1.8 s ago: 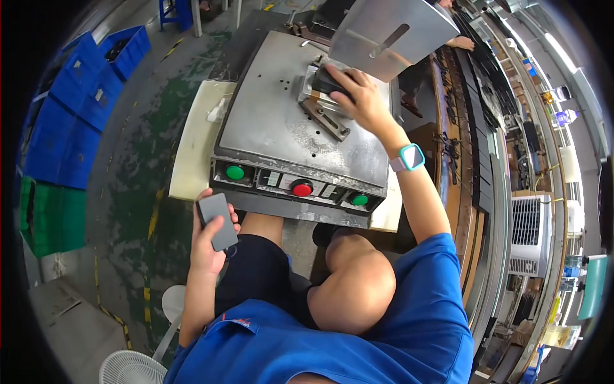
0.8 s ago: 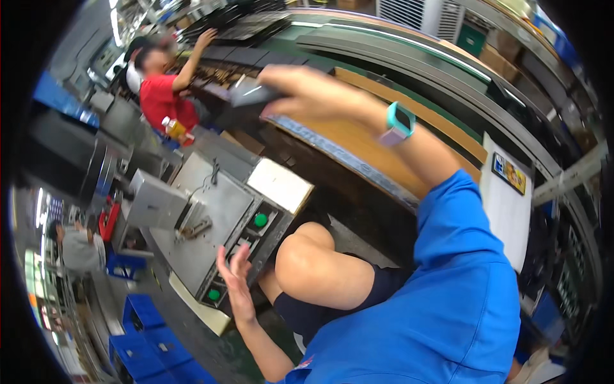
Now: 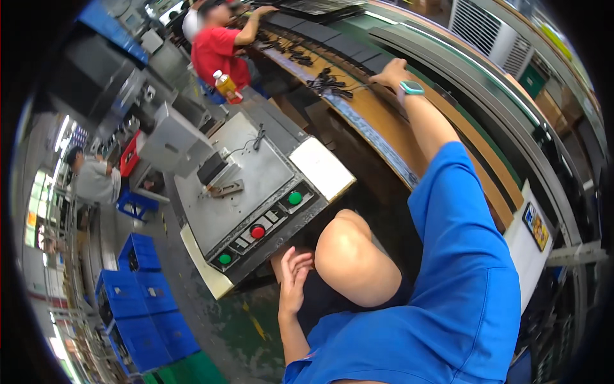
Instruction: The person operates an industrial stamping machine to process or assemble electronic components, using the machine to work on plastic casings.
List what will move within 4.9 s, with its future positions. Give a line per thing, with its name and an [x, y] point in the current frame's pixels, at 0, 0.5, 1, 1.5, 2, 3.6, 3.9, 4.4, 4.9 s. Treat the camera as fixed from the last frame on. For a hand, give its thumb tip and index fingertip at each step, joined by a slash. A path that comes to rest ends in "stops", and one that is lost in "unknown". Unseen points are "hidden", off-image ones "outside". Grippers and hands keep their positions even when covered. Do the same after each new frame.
black power adapter with cord: [212, 168] [212, 168] [205, 168] [251, 293] [229, 268] hidden hidden hidden hidden
black power adapter with cord: [382, 65] [453, 1] [298, 125] [208, 168] stops
left hand: [303, 267]/[295, 247] [216, 243]/[209, 228] [203, 177]/[180, 162] [237, 292]/[234, 277] [240, 261]/[221, 257] [290, 281]/[271, 280] [291, 279]/[271, 281] [311, 260]/[283, 253] [325, 246]/[296, 233]
right hand: [368, 79]/[396, 62] [427, 23]/outside [313, 136]/[296, 113] [219, 167]/[200, 156] [301, 200]/[262, 177] [321, 42]/[319, 26] [328, 45]/[323, 33] [378, 74]/[374, 57] [400, 90]/[399, 70]

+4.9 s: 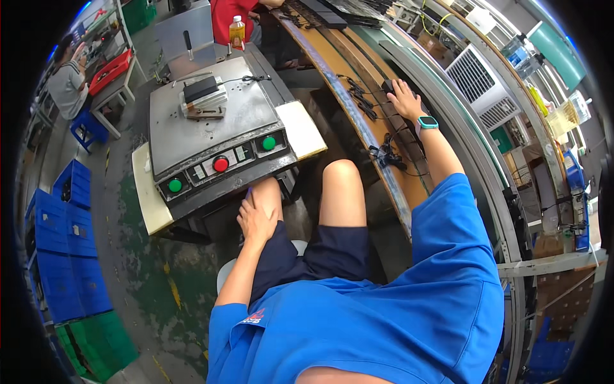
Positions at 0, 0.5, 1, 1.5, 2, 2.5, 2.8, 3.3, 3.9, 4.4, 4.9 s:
black power adapter with cord: [201, 89] [201, 89] [201, 89] [201, 89] [201, 89] [201, 89] [196, 89] [166, 221] [179, 201] [300, 43] hidden
black power adapter with cord: hidden hidden hidden [442, 163] [432, 145] [528, 100] [377, 72] [207, 85] [199, 92] stops
left hand: [274, 211]/[250, 190] [309, 224]/[296, 194] [312, 263]/[286, 237] [311, 245]/[282, 215] [292, 243]/[259, 216] [184, 119]/[162, 103] [187, 98]/[173, 80] [159, 216]/[156, 201] [189, 202]/[172, 186] [245, 156]/[233, 123] [279, 200]/[272, 175]
right hand: [387, 95]/[392, 80] [380, 95]/[387, 80] [386, 92]/[390, 78] [438, 164]/[456, 153] [423, 139]/[438, 141] [496, 100]/[523, 81] [374, 92]/[375, 65] [218, 92]/[208, 73] [276, 151]/[246, 116] [306, 66]/[309, 59] [457, 136]/[476, 130]

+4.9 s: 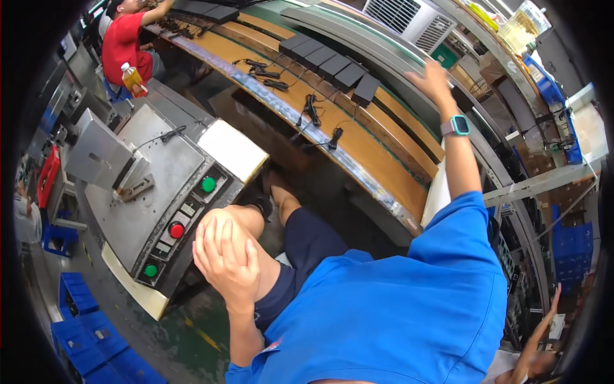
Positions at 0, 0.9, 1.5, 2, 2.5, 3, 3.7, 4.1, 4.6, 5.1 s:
black power adapter with cord: [366, 90] [295, 149] [232, 170] [239, 184] [216, 216] [227, 216] [222, 224] [211, 226] [214, 228] [211, 215]
white cloth: hidden hidden hidden [115, 241] [101, 260] [192, 237] [183, 242] [177, 239] [181, 237] [173, 234]
left hand: [246, 240]/[227, 220] [268, 208]/[215, 162] [135, 263]/[117, 256] [110, 246]/[110, 242] [80, 276]/[77, 269] [198, 237]/[186, 226] [190, 234]/[175, 228] [190, 234]/[174, 226] [193, 234]/[176, 226] [182, 231]/[163, 231]
right hand: [408, 79]/[427, 66] [279, 197]/[206, 169] [224, 224]/[210, 199] [244, 214]/[240, 190] [230, 235]/[218, 213] [220, 240]/[214, 218] [218, 244]/[207, 224] [216, 247]/[208, 225] [217, 242]/[210, 224] [219, 239]/[217, 218]

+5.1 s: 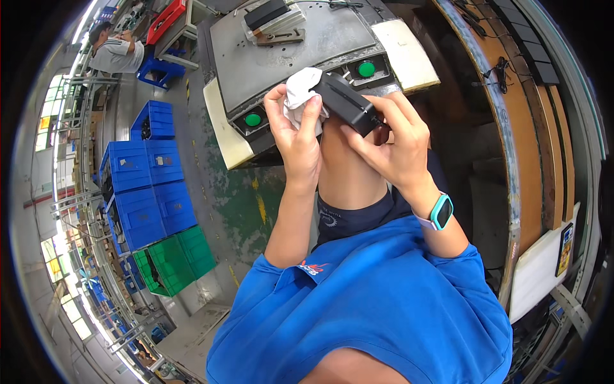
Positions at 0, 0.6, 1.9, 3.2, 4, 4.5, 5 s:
black power adapter with cord: [345, 103] [349, 119] [345, 116] [370, 128] [372, 134] [354, 126] [344, 112]
white cloth: [302, 95] [316, 105] [308, 106] [335, 114] [342, 113] [324, 98] [311, 90]
left hand: [315, 97]/[291, 88] [325, 115]/[306, 97] [312, 116]/[304, 99] [359, 136]/[326, 92] [359, 129]/[351, 94] [340, 107]/[337, 80] [318, 92]/[322, 76]
right hand: [353, 127]/[365, 104] [348, 132]/[357, 103] [354, 140]/[359, 108] [359, 146]/[363, 112] [356, 142]/[360, 110] stops

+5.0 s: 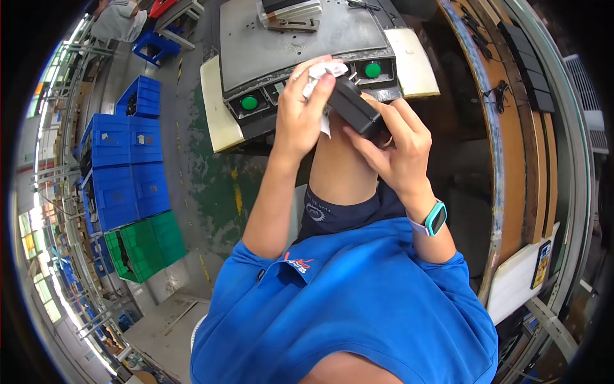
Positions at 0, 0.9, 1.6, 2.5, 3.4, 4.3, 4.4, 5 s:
black power adapter with cord: [285, 4] [285, 4] [285, 4] [285, 4] [285, 4] [253, 124] [256, 119] outside
black power adapter with cord: [353, 105] [387, 138] [365, 119] [358, 107] outside [284, 2] stops
white cloth: [323, 79] [360, 101] [344, 85] [275, 98] [213, 112] stops
left hand: [330, 82]/[334, 67] [362, 110]/[366, 85] [344, 100]/[346, 69] [267, 92]/[265, 75] [271, 20]/[246, 3] [268, 129]/[249, 108] [268, 127]/[247, 104] [278, 49]/[293, 21]
right hand: [357, 133]/[369, 104] [363, 132]/[377, 110] [360, 131]/[372, 109] [368, 132]/[381, 105] outside [340, 42]/[315, 11] [360, 58]/[332, 21] [441, 8]/outside

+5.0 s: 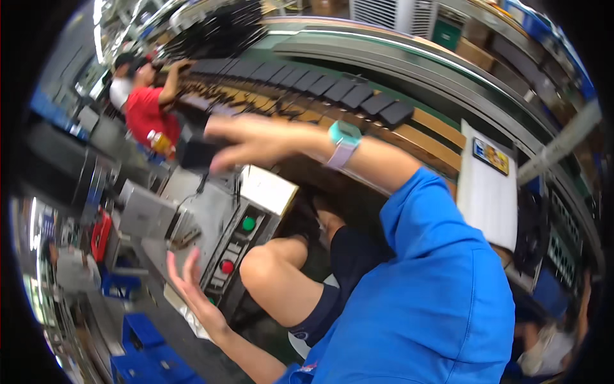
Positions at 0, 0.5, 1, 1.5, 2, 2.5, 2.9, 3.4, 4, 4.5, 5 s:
black power adapter with cord: [200, 154] [479, 83] hidden hidden hidden hidden hidden hidden hidden hidden hidden
black power adapter with cord: [174, 224] [174, 224] [174, 224] [174, 224] [174, 224] [174, 224] [174, 224] [174, 224] [204, 314] [221, 308] [224, 166]
black power adapter with cord: [396, 113] [396, 113] [428, 112] [356, 169] [270, 276] [281, 267] [263, 263] [264, 203] [169, 209] [173, 219] [173, 219]
left hand: [182, 282]/[177, 252] [272, 273]/[249, 256] [284, 281]/[262, 265] [277, 270]/[262, 251] [302, 268]/[280, 246] [294, 268]/[277, 250] [287, 280]/[253, 254] [173, 235]/[151, 237] [190, 323]/[187, 303] [226, 304]/[203, 302] [212, 289]/[199, 268]
right hand: [218, 171]/[212, 146] [421, 86]/[443, 72] [420, 131]/[437, 99] [407, 196]/[359, 118] [346, 308]/[282, 247] [307, 260]/[274, 235] [304, 253]/[284, 238] [278, 203]/[268, 198] [178, 211]/[161, 203] [260, 216]/[215, 207] [240, 194]/[225, 167]

